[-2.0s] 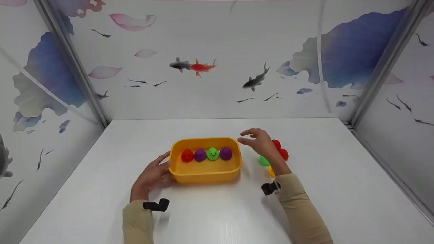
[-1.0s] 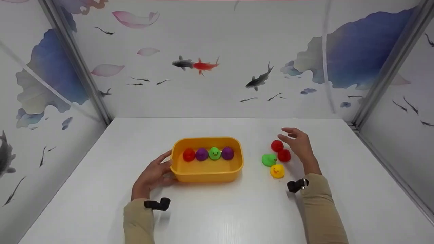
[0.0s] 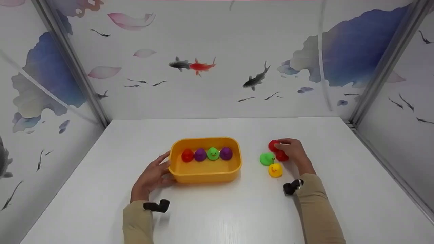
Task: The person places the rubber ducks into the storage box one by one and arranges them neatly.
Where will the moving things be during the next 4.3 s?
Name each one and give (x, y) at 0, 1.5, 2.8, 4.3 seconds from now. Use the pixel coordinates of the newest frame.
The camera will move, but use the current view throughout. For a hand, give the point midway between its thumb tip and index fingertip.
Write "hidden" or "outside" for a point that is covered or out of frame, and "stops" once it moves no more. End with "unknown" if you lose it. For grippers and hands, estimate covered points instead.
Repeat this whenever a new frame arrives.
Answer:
red rubber duck: (274, 146) (241, 134) (190, 159) (185, 167)
right hand: (280, 144) (244, 132) (193, 158) (191, 164)

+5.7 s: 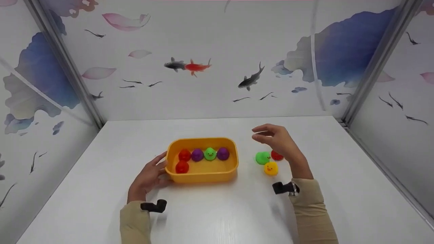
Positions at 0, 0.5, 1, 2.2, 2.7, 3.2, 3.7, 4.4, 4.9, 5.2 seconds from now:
green rubber duck: (263, 158) (263, 158) (263, 158) (264, 153) (255, 144) (244, 146) (237, 149) (238, 149) (228, 148) (214, 149)
right hand: (255, 134) (268, 140) (269, 149) (266, 150) (256, 141) (244, 142) (239, 147) (239, 148) (229, 147) (215, 148)

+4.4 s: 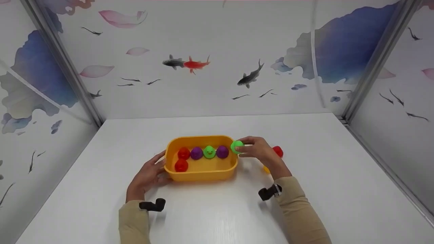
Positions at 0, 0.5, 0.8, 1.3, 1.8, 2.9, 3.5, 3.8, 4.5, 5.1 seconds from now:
green rubber duck: (237, 147) (227, 146) (213, 148) (198, 152) (194, 160) (196, 164) stops
right hand: (238, 146) (228, 145) (214, 146) (199, 151) (195, 158) (199, 161) (234, 145) (254, 137) (280, 144) (280, 150)

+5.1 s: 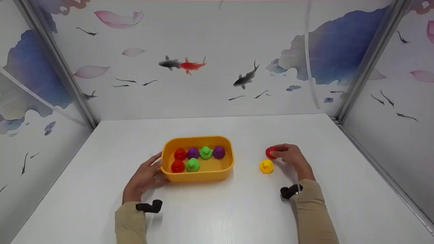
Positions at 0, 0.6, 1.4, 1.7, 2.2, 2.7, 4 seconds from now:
red rubber duck: (271, 152) (270, 147) (249, 138) (240, 142) (223, 144) (210, 151) (206, 164)
right hand: (275, 150) (273, 146) (252, 137) (242, 140) (226, 144) (211, 151) (211, 158)

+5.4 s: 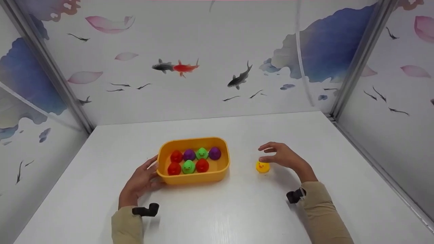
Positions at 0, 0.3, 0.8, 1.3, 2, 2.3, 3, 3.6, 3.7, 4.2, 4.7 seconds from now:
yellow rubber duck: (262, 166) (263, 166) (262, 166) (258, 162) (246, 151) (239, 151) (218, 152) (215, 162) stops
right hand: (261, 155) (263, 160) (264, 164) (261, 160) (248, 149) (241, 149) (221, 149) (218, 159) stops

